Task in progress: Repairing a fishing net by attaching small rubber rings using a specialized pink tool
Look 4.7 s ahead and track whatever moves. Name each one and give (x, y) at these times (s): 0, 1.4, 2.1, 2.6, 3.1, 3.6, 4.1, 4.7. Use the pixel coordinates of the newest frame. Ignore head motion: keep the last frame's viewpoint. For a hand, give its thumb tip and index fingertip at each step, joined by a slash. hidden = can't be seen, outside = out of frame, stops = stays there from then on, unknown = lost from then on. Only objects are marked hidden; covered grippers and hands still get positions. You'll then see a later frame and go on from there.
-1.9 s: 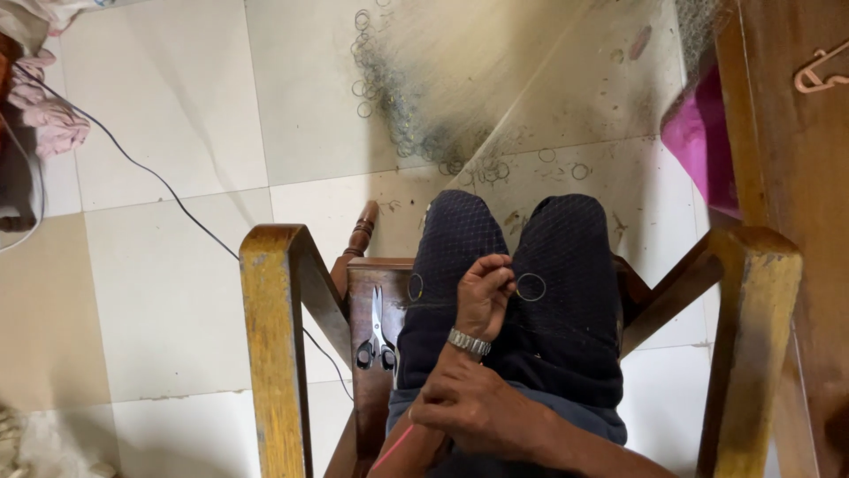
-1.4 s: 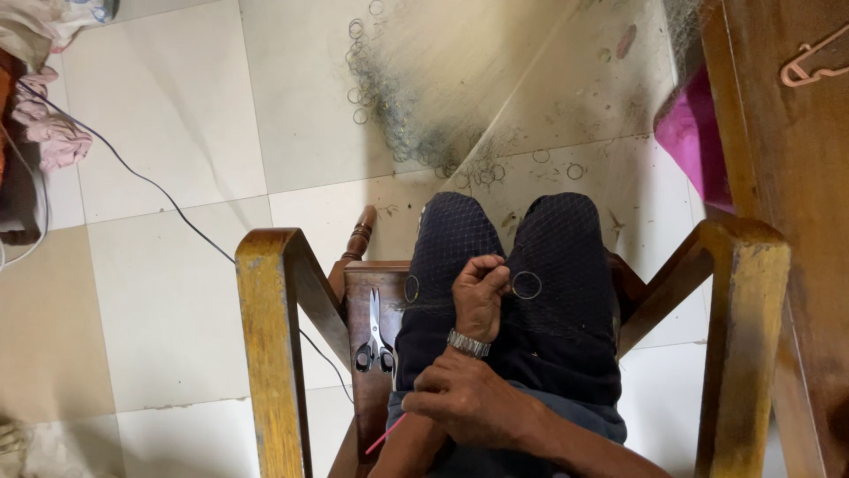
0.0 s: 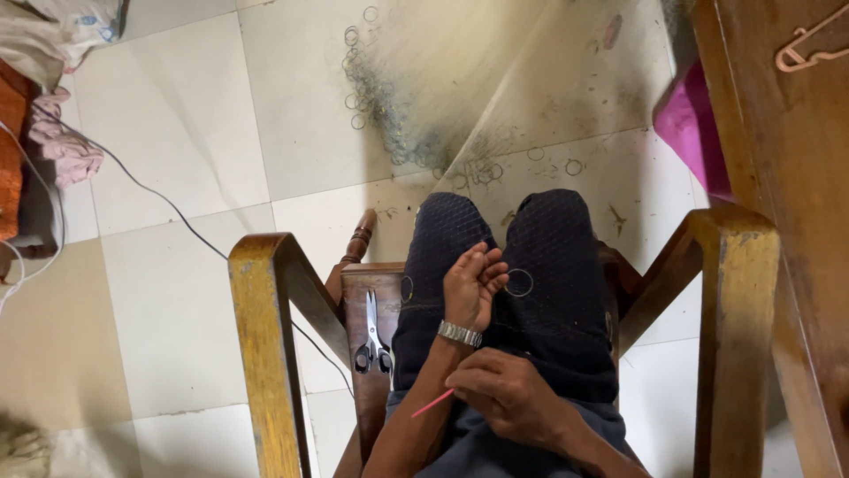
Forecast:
pink netting needle: (448, 393) (435, 415) (468, 368) (474, 366) (459, 371) (460, 373) (391, 399) (361, 383)
left hand: (481, 253)/(485, 246) (511, 265)/(509, 264) (484, 239)/(501, 247) (484, 239)/(483, 238) (488, 257)/(487, 258) (480, 253)/(482, 252) (491, 266)/(481, 259) (485, 259)/(477, 259)
right hand: (456, 389)/(445, 381) (456, 399)/(435, 401) (477, 371)/(467, 365) (480, 368)/(471, 361) (469, 365)/(458, 359) (468, 370)/(457, 364) (402, 386)/(393, 386) (374, 370)/(364, 371)

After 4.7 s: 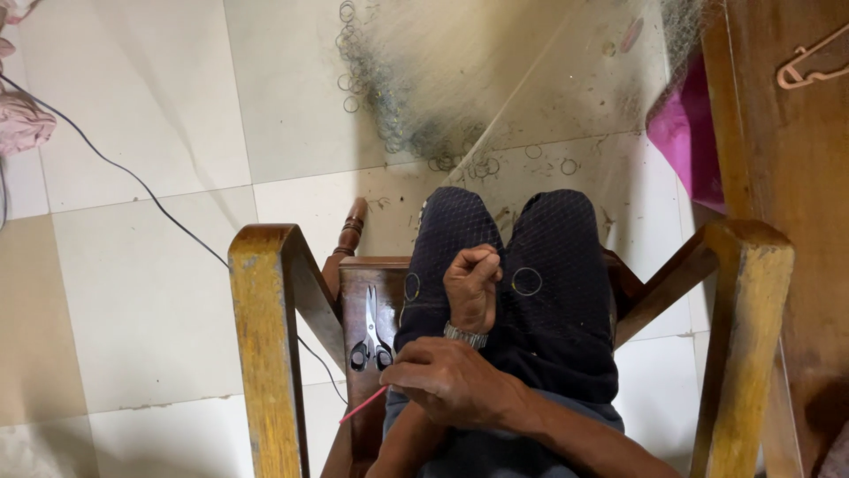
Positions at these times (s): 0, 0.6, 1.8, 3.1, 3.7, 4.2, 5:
pink netting needle: (382, 392) (388, 394) (524, 260) (482, 241) (508, 242) (530, 232) (534, 231)
right hand: (395, 377)/(385, 378) (401, 378)/(392, 379) (539, 268)/(529, 257) (480, 243)/(488, 247) (524, 240)/(513, 237) (539, 230)/(526, 225) (537, 223)/(521, 227)

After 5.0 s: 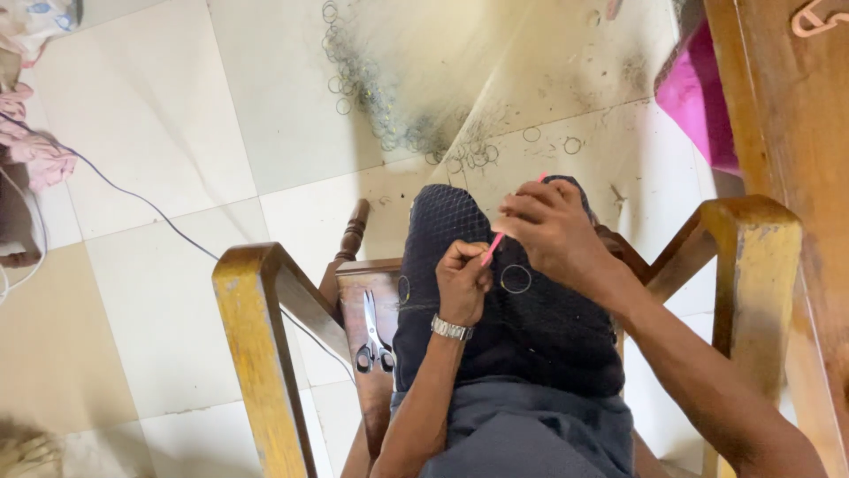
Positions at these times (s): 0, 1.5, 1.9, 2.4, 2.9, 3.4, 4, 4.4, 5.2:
pink netting needle: (507, 228) (507, 234) (559, 165) (554, 160) (567, 162) (539, 194) (526, 203) (515, 193) (496, 196)
right hand: (509, 220)/(494, 225) (512, 230)/(493, 230) (567, 158)/(565, 154) (558, 156)/(556, 153) (570, 140)/(570, 133) (530, 211)/(511, 216) (511, 225)/(505, 230) (501, 235)/(498, 235) (494, 251)/(493, 257)

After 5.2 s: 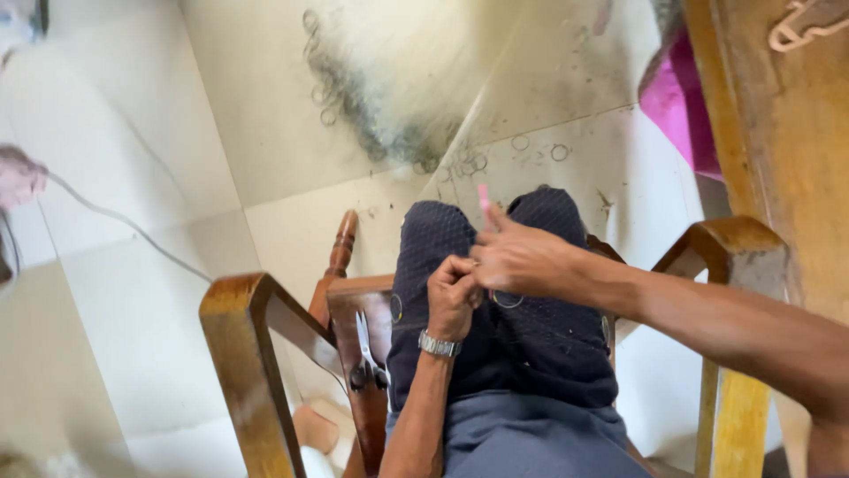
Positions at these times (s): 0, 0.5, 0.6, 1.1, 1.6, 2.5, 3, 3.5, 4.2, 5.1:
pink netting needle: (488, 216) (505, 268) (477, 299) (470, 319) (450, 307) (389, 384) (402, 477) (516, 367) (496, 395) (485, 435)
left hand: (483, 275)/(473, 276) (483, 272)/(478, 272) (482, 275)/(474, 278) (487, 272)/(482, 270) (485, 275)/(477, 271) (486, 276)/(477, 275) (484, 292)/(472, 294) (488, 285)/(477, 291) (489, 285)/(475, 288) (491, 293)/(481, 297)
right hand: (487, 272)/(486, 278) (482, 310)/(482, 304) (459, 358)/(448, 352) (468, 314)/(462, 300) (459, 302)/(450, 301) (406, 380)/(380, 356) (421, 467)/(401, 462) (519, 381)/(507, 378) (495, 401)/(483, 394) (490, 438)/(477, 436)

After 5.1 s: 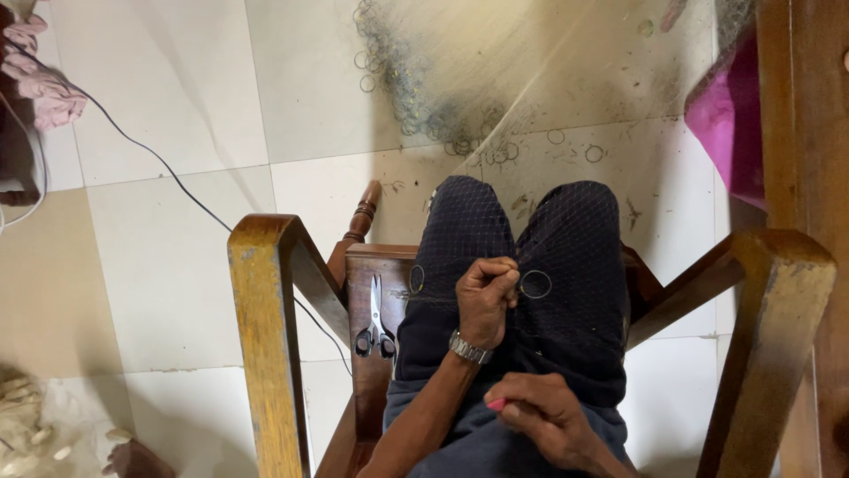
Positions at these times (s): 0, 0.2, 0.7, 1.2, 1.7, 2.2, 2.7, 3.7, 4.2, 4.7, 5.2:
pink netting needle: (499, 404) (521, 389) (520, 370) (530, 385) (507, 397) (501, 399) (389, 405) (399, 393) (434, 388) (400, 406) (322, 333)
left hand: (516, 273)/(506, 275) (516, 272)/(505, 272) (505, 249)/(507, 244) (504, 261)/(501, 247) (517, 252)/(513, 257) (514, 249)/(510, 253) (505, 271)/(492, 268) (500, 262)/(503, 257) (491, 249)/(493, 251) (495, 275)/(492, 264) (492, 272)/(487, 263)
right hand: (504, 406)/(489, 403) (524, 392)/(510, 390) (524, 374)/(509, 371) (537, 391)/(519, 385) (514, 405)/(497, 396) (504, 402)/(488, 396) (382, 404)/(373, 412) (419, 393)/(396, 387) (439, 392)/(433, 390) (407, 409)/(397, 404) (331, 334)/(326, 340)

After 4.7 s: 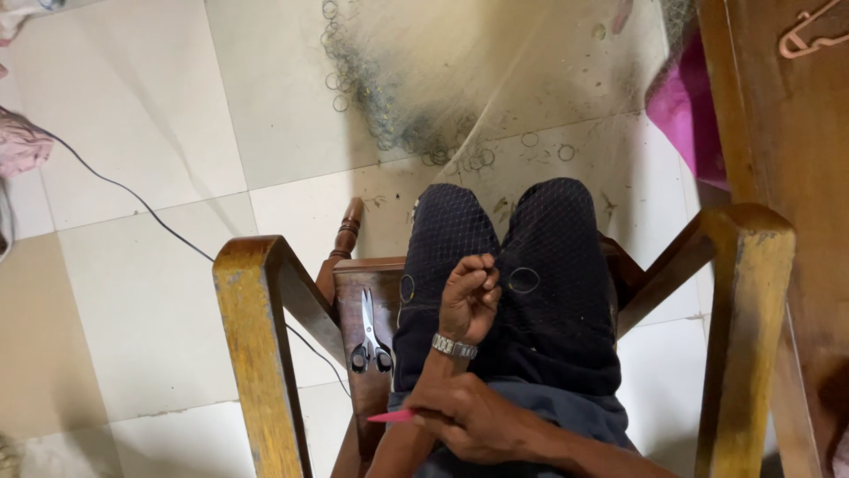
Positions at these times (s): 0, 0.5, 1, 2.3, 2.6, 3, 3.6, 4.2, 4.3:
pink netting needle: (405, 416) (319, 352) (336, 365) (328, 393) (343, 383) (408, 241) (543, 242) stops
left hand: (484, 277)/(480, 267) (481, 274)/(475, 266) (487, 273)/(477, 270) (487, 261)/(475, 264) (487, 262)/(476, 265) (491, 265)/(477, 270) stops
right hand: (412, 417)/(401, 414) (328, 352)/(323, 358) (345, 366)/(335, 368) (358, 400)/(347, 388) (349, 401)/(336, 394) (377, 292)/(372, 294) (543, 237)/(532, 241) (543, 239)/(528, 242) (540, 239)/(525, 245)

